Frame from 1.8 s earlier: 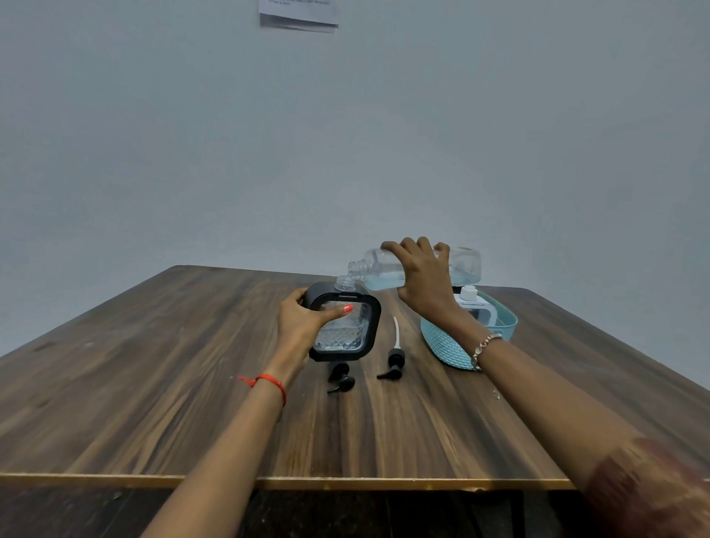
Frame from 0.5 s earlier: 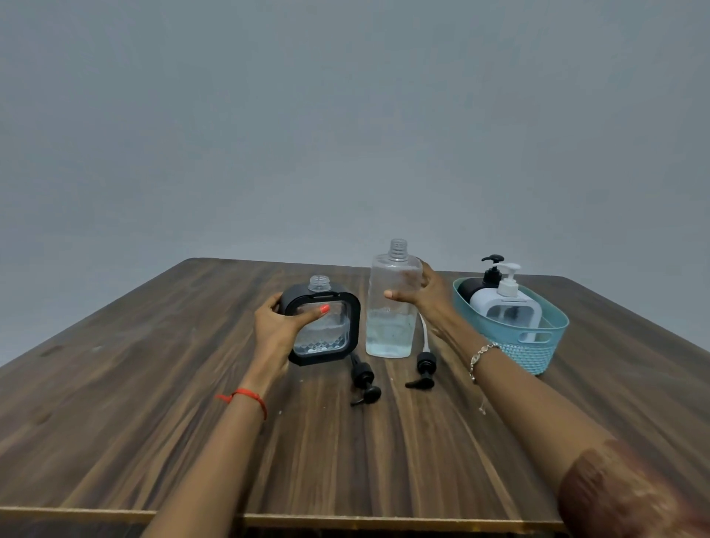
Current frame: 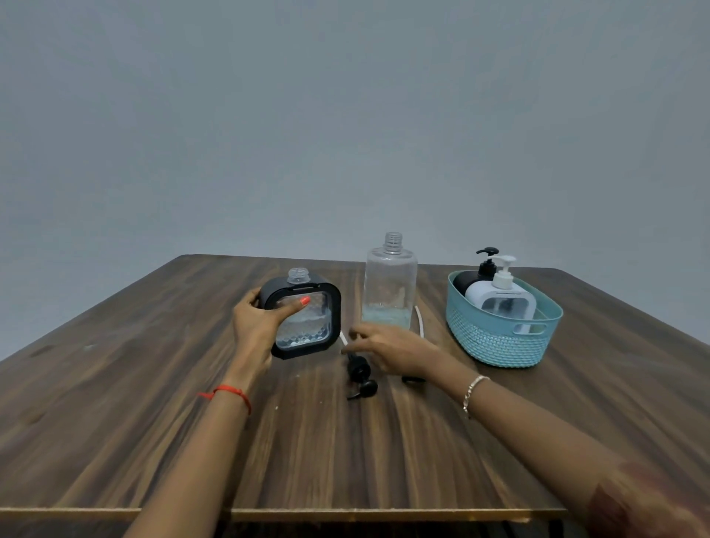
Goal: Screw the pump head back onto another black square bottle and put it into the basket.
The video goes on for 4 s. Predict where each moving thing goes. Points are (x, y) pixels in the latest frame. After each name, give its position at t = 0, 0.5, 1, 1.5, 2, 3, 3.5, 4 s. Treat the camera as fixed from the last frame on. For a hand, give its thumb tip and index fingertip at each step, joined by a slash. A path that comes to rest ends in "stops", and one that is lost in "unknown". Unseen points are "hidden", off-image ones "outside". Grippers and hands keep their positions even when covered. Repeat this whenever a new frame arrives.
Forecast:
black square bottle with clear window: (301, 317) (312, 317) (367, 317) (381, 318) (394, 321) (409, 320) (413, 321) (426, 325)
black pump head with short tube: (359, 372) (397, 239) (412, 176) (381, 260) (399, 259) (412, 261) (415, 262) (433, 263)
left hand: (308, 301)/(284, 288) (320, 302)/(295, 289) (376, 304)/(349, 282) (391, 302)/(364, 279) (405, 304)/(377, 282) (422, 304)/(394, 282) (427, 305)/(395, 281) (446, 306)/(410, 286)
right hand: (374, 346)/(343, 344) (385, 264)/(381, 251) (393, 204)/(393, 196) (384, 262)/(386, 252) (384, 270)/(407, 270) (405, 268)/(410, 253) (405, 275)/(411, 270) (416, 272)/(443, 295)

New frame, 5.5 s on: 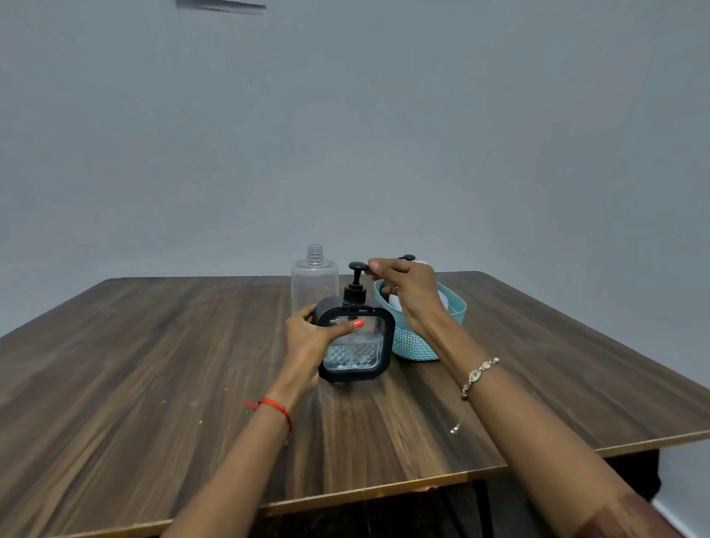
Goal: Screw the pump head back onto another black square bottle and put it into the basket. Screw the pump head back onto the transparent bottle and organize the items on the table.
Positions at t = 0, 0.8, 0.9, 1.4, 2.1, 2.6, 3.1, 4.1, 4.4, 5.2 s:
black square bottle with clear window: (354, 341) (365, 339) (368, 340) (375, 324) (433, 273) (432, 299) (429, 306) (432, 308) (424, 305) (424, 305)
black pump head with short tube: (355, 289) (365, 288) (373, 292) (372, 272) (436, 231) (431, 268) (431, 286) stops
black pump head with long tube: (348, 366) (348, 366) (348, 366) (348, 366) (348, 366) (348, 366) (348, 366) (348, 366) (344, 351) (332, 311)
left hand: (364, 326)/(342, 309) (378, 321)/(351, 304) (382, 325)/(353, 304) (382, 307)/(362, 291) (428, 254)/(424, 243) (429, 288)/(421, 279) (428, 310)/(417, 305) (422, 301)/(414, 314) (407, 317)/(396, 290) (307, 293)/(277, 266)
right hand: (370, 267)/(367, 264) (354, 264)/(365, 249) (351, 270)/(359, 270) (390, 291)/(385, 274) (457, 256)/(452, 238) (455, 290)/(450, 277) (453, 308)/(451, 299) (457, 303)/(448, 304) (449, 296)/(447, 292) (337, 322)/(325, 309)

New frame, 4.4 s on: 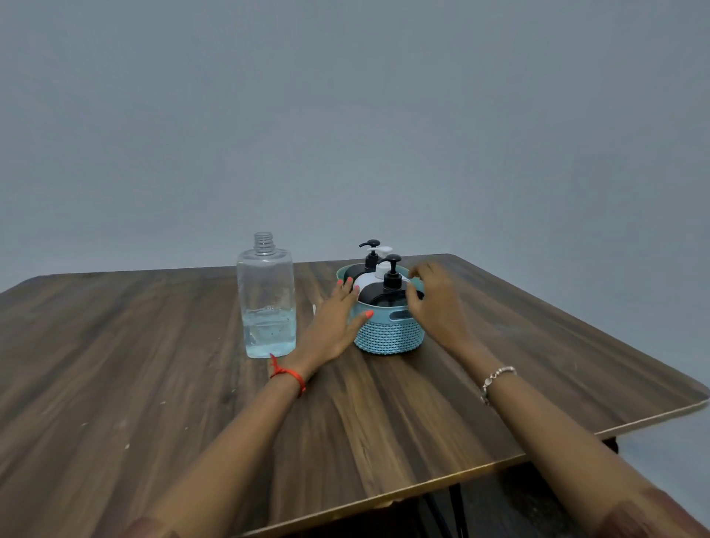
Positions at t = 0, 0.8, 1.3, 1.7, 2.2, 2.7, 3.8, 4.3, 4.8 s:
black pump head with long tube: (310, 314) (289, 308) (323, 92) (312, 107) (268, 230) (269, 232) (266, 233) (266, 232) (256, 234)
left hand: (369, 309)/(357, 280) (255, 288)/(219, 259) (274, 263)/(241, 236) (274, 265)/(249, 242) (274, 266)/(249, 241) (273, 266)/(247, 242) (273, 268)/(244, 242) (273, 268)/(245, 242) (266, 268)/(238, 243)
right hand: (414, 285)/(411, 281) (290, 320)/(275, 305) (306, 88)/(300, 97) (293, 104)/(293, 118) (246, 237)/(267, 236) (262, 233)/(267, 223) (260, 223)/(265, 240) (249, 242)/(256, 231) (239, 233)/(251, 231)

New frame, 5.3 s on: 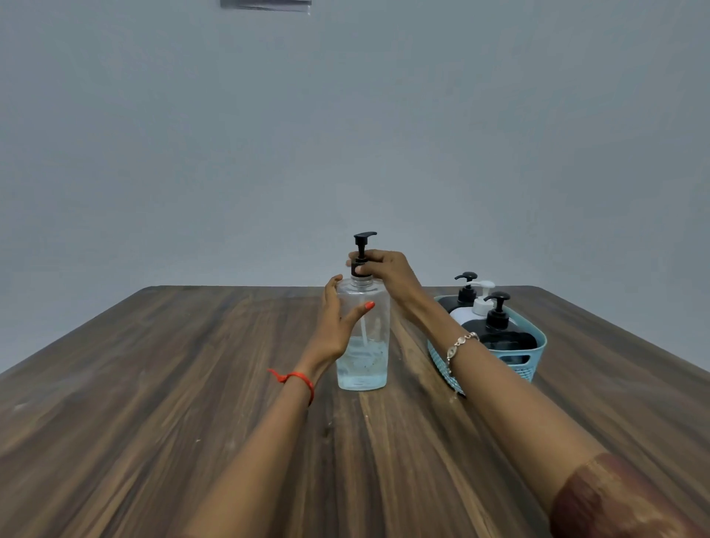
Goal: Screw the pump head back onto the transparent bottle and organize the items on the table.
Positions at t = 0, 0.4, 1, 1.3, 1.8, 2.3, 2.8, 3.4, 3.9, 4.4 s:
tall transparent bottle: (364, 332) (365, 332) (367, 333) (368, 333) (366, 334) (386, 339) (481, 195) (510, 229) (497, 264) (497, 273)
black pump head with long tube: (362, 263) (366, 263) (368, 262) (368, 265) (368, 265) (389, 255) (488, 88) (516, 176) (499, 227) (501, 234)
left hand: (371, 300)/(342, 272) (376, 300)/(346, 271) (375, 299)/(353, 272) (373, 301)/(342, 275) (353, 347)/(345, 341) (368, 345)/(373, 347) (461, 208)/(452, 220) (489, 225)/(490, 236) (482, 266)/(482, 272) (474, 271)/(472, 280)
right hand: (357, 269)/(352, 258) (350, 270)/(354, 260) (353, 269)/(357, 264) (355, 273)/(357, 264) (370, 340)/(388, 313) (391, 339)/(398, 317) (486, 205)/(503, 190) (516, 235)/(524, 225) (502, 272)/(508, 264) (498, 281)/(507, 277)

